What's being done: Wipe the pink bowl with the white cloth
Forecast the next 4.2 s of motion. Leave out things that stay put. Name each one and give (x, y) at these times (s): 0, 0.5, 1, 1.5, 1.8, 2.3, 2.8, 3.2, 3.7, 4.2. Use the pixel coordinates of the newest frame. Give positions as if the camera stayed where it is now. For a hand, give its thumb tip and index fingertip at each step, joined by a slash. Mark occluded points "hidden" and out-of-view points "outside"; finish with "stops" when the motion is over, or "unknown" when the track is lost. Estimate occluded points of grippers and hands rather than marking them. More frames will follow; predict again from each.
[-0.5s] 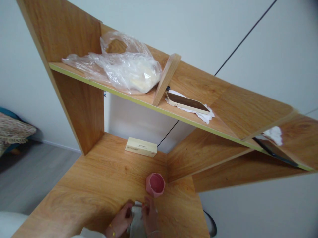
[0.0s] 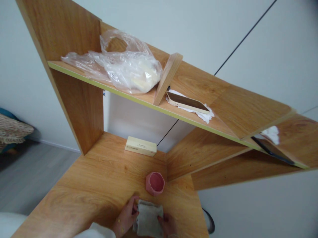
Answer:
left hand: (138, 215)/(139, 200) (122, 202)/(127, 189) (115, 200)/(119, 186) stops

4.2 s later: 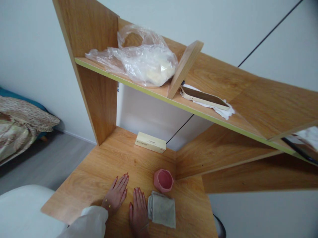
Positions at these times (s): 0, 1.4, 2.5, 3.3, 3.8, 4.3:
pink faceted bowl: (163, 180) (163, 180) (163, 180) hidden hidden (125, 159)
left hand: (125, 191)/(130, 178) (124, 190)/(130, 178) (124, 190)/(130, 178) (126, 191)/(131, 179) (123, 198)/(133, 189) (123, 200)/(133, 191)

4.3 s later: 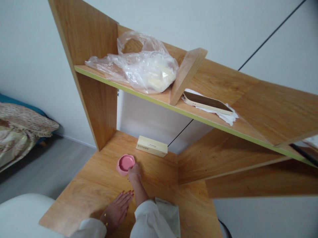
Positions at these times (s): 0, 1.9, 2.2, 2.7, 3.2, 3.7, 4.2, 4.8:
white cloth: (169, 216) (159, 217) (144, 202) (115, 187) (112, 187) stops
left hand: (125, 208)/(135, 199) (132, 209)/(137, 193) (132, 196)/(138, 189) (107, 183)/(104, 181) (134, 216)/(146, 202) stops
right hand: (128, 164)/(131, 163) (164, 211)/(164, 209) (155, 196)/(150, 194) (139, 188)/(138, 185) (146, 202)/(150, 191) stops

